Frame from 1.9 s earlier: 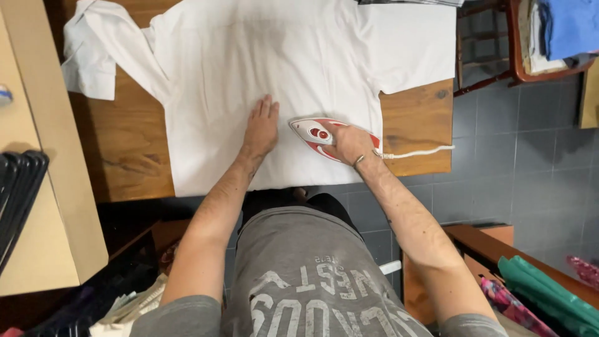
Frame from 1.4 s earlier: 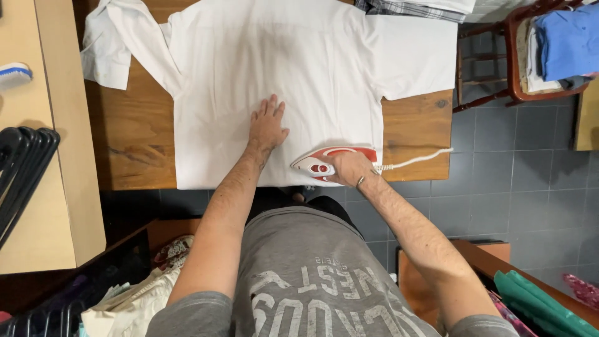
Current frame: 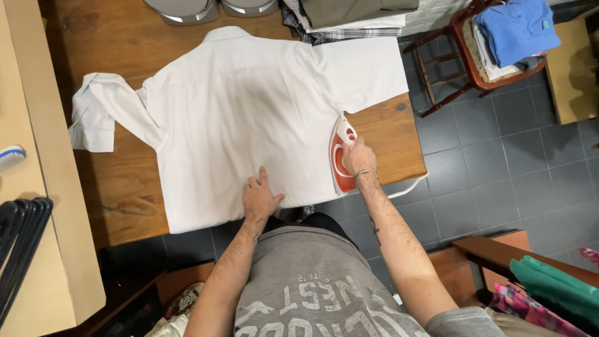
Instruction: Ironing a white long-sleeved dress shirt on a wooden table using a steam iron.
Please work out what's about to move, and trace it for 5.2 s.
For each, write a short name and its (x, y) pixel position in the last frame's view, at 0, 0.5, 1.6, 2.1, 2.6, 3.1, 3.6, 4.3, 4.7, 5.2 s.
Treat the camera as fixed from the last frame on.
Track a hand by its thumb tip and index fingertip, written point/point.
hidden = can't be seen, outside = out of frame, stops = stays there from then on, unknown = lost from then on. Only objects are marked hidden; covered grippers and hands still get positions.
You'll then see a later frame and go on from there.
red and white steam iron: (345, 154) (372, 178) (239, 116) (199, 113) (197, 86) (195, 93) (183, 116) (195, 157) (200, 188) (207, 211)
left hand: (284, 195)/(261, 168) (273, 196)/(263, 178) (178, 152)/(170, 135) (180, 102)/(183, 83) (171, 92)/(171, 77) (170, 90)/(171, 75) (162, 86)/(168, 71) (163, 83)/(170, 69) (173, 90)/(170, 72) (179, 120)/(173, 104)
right hand: (345, 145)/(356, 145) (372, 180)/(384, 173) (244, 113)/(254, 101) (196, 108)/(211, 94) (195, 78)/(213, 67) (193, 89)/(207, 74) (178, 116)/(189, 98) (186, 168)/(191, 147) (193, 207)/(184, 188) (201, 232)/(188, 213)

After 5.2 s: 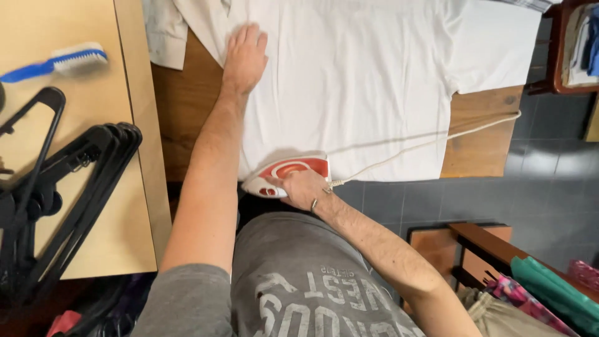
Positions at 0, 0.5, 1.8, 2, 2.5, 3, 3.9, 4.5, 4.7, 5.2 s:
red and white steam iron: (288, 177) (311, 150) (302, 147) (305, 130) (305, 62) (307, 15) (481, 97) (518, 53) (508, 55) (508, 41)
left hand: (263, 58)/(262, 36) (240, 128)/(228, 128) (246, 107)/(243, 99) (267, 104)/(261, 86) (263, 99)/(260, 75) (263, 98)/(261, 73) (266, 104)/(266, 79) (446, 109)/(445, 91) (447, 101)/(445, 82) (455, 79)/(447, 73)
right hand: (279, 199)/(266, 174) (295, 159)/(300, 133) (298, 146)/(307, 125) (299, 123)/(313, 106) (302, 52)/(319, 47) outside (484, 108)/(482, 81) (517, 58)/(516, 37) (508, 62)/(504, 43) (506, 44)/(507, 29)

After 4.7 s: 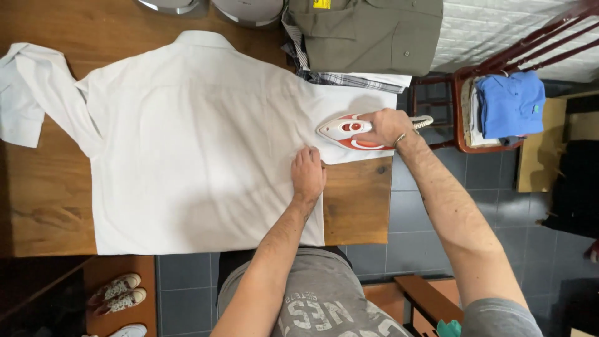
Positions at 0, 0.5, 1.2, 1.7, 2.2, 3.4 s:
red and white steam iron: (358, 132) (354, 120) (344, 108) (340, 107) (360, 131) (375, 201)
left hand: (322, 169)/(315, 152) (316, 151)/(308, 146) (304, 135)/(293, 84) (297, 139)/(291, 81) (292, 138)/(293, 80) (236, 202)/(234, 188)
right hand: (355, 139)/(357, 121) (349, 124)/(356, 109) (342, 112)/(350, 98) (334, 109)/(343, 98) (355, 148)/(353, 133) (384, 210)/(388, 200)

